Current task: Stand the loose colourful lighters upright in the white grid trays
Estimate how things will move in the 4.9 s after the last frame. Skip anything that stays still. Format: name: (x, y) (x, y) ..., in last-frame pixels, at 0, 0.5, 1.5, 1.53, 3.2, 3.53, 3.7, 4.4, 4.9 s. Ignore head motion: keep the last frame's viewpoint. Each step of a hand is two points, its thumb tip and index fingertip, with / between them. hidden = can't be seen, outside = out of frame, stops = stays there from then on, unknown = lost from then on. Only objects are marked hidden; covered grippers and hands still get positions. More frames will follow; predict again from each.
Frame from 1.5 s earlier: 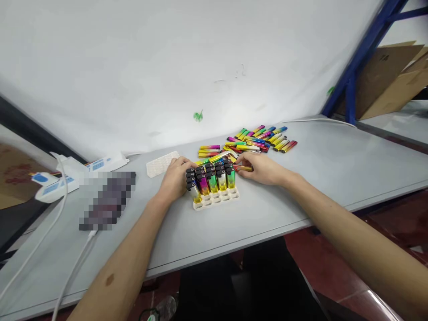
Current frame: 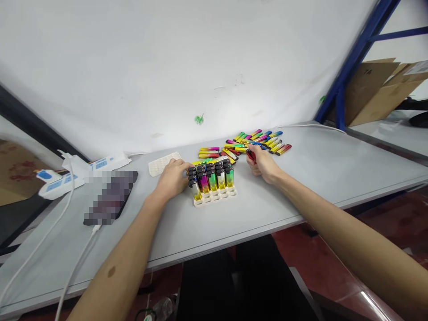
red and gold lighter: (251, 156) (242, 157) (204, 184) (206, 183) (204, 188) stops
blue and gold lighter: hidden hidden (203, 162) (203, 162) (247, 159) (248, 159) (248, 158) (246, 158) (240, 168)
left hand: (188, 176)/(195, 173) (187, 175)/(194, 173) (192, 167)/(195, 170) (192, 167)/(195, 170) (187, 175)/(191, 172) (186, 177)/(193, 173) (187, 177)/(193, 174) (187, 175)/(188, 166) (188, 177)/(192, 167)
right hand: (248, 145)/(256, 161) (236, 157)/(240, 163) (207, 184)/(207, 176) (206, 186)/(205, 179) (243, 147)/(245, 163) (246, 145)/(251, 166) (246, 145)/(251, 166) (245, 144)/(240, 162) (235, 161)/(238, 159)

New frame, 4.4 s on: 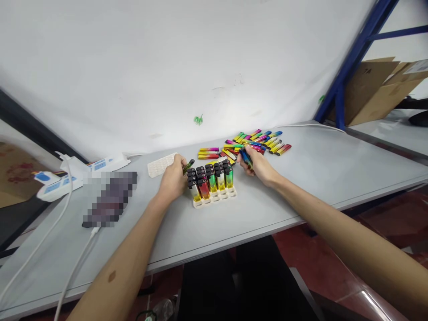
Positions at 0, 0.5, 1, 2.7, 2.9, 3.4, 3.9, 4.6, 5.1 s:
blue and gold lighter: (246, 159) (239, 169) (216, 186) stops
green and gold lighter: (189, 166) (193, 167) (194, 167) (247, 151) (250, 153) (249, 154) (244, 159) (230, 181) (223, 183)
left hand: (187, 176)/(187, 167) (188, 178)/(191, 168) (189, 178)/(193, 167) (190, 176)/(198, 166) (195, 177)/(202, 170) (188, 177)/(195, 171) stops
right hand: (245, 144)/(240, 162) (235, 162)/(238, 160) (211, 191)/(215, 180) (247, 139)/(244, 156) (248, 140)/(253, 159) (247, 144)/(252, 161) (240, 144)/(239, 158) (225, 186)/(235, 174) (222, 186)/(227, 181)

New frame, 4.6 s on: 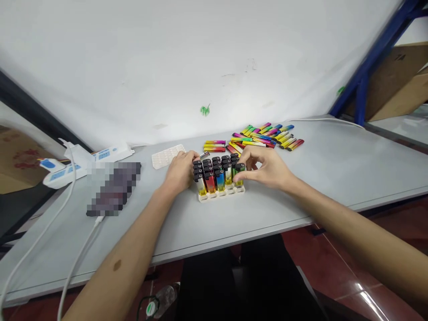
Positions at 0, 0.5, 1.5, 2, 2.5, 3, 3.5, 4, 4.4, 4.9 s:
silver and gold lighter: hidden hidden (211, 151) (246, 141) (248, 149) (246, 150) (243, 152) (249, 162) (241, 175) (240, 175)
blue and gold lighter: hidden hidden hidden (230, 161) (214, 158) (212, 158) (207, 154) (203, 152) stops
left hand: (195, 165)/(200, 163) (195, 172)/(200, 164) (206, 156)/(210, 151) (222, 160)/(225, 156) (207, 156)/(210, 157) (203, 164)/(208, 160) (205, 157)/(205, 153) (204, 149)/(202, 147) (207, 155)/(202, 156) (205, 157)/(204, 158)
right hand: (233, 180)/(243, 168) (230, 180)/(234, 174) (229, 149)/(230, 147) (244, 122)/(246, 130) (244, 131)/(249, 149) unknown

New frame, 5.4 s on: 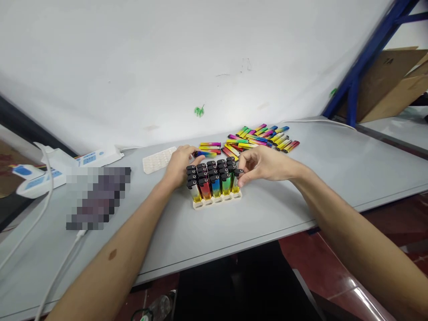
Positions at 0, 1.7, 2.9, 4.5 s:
blue and gold lighter: (205, 154) (244, 150) (243, 154) (194, 197)
red and gold lighter: (212, 151) (202, 161) (200, 155) (203, 155)
left hand: (203, 157)/(202, 156) (198, 168)/(203, 163) (199, 156)/(201, 160) (203, 160)/(208, 156)
right hand: (238, 185)/(245, 176) (243, 135)/(245, 155) (241, 139)/(243, 160) (223, 141)/(219, 142)

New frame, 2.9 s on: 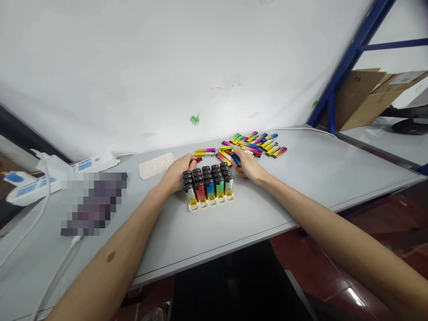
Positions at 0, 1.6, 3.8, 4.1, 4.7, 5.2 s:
blue and gold lighter: (236, 160) (190, 200) stops
red and gold lighter: (196, 160) (199, 160) (234, 155) (238, 160) (249, 173) (204, 192)
silver and gold lighter: hidden hidden (198, 164) (198, 166) (195, 167) (189, 171)
left hand: (195, 161)/(197, 165) (199, 165)/(203, 162) (197, 166)/(194, 167) (196, 167)/(197, 165) (190, 174)/(194, 169) (188, 179)/(193, 171)
right hand: (234, 146)/(236, 165) (217, 148)/(214, 149) (235, 140)/(230, 161) unknown

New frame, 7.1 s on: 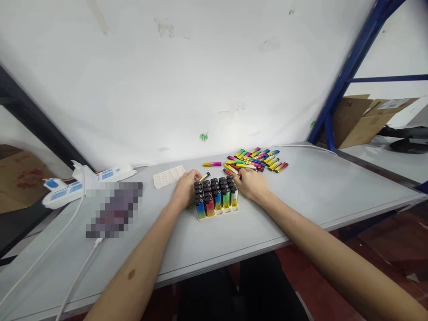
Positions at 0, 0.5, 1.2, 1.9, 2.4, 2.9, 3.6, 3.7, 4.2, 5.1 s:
silver and gold lighter: (203, 177) (210, 179) (240, 171) (240, 175) (240, 174) (239, 173) (228, 179) (225, 195) (220, 205) (220, 205)
red and gold lighter: (229, 172) (229, 172) (229, 172) (229, 172) (229, 172) (229, 172) (229, 172) (229, 172) (234, 171) (243, 169)
right hand: (236, 175)/(239, 179) (226, 178)/(217, 176) (239, 158)/(235, 168) (239, 163)/(243, 178) (238, 161)/(242, 179) (237, 161)/(234, 175) (235, 170)/(233, 169) (227, 185)/(227, 182) (226, 178)/(223, 179) (243, 155)/(245, 165)

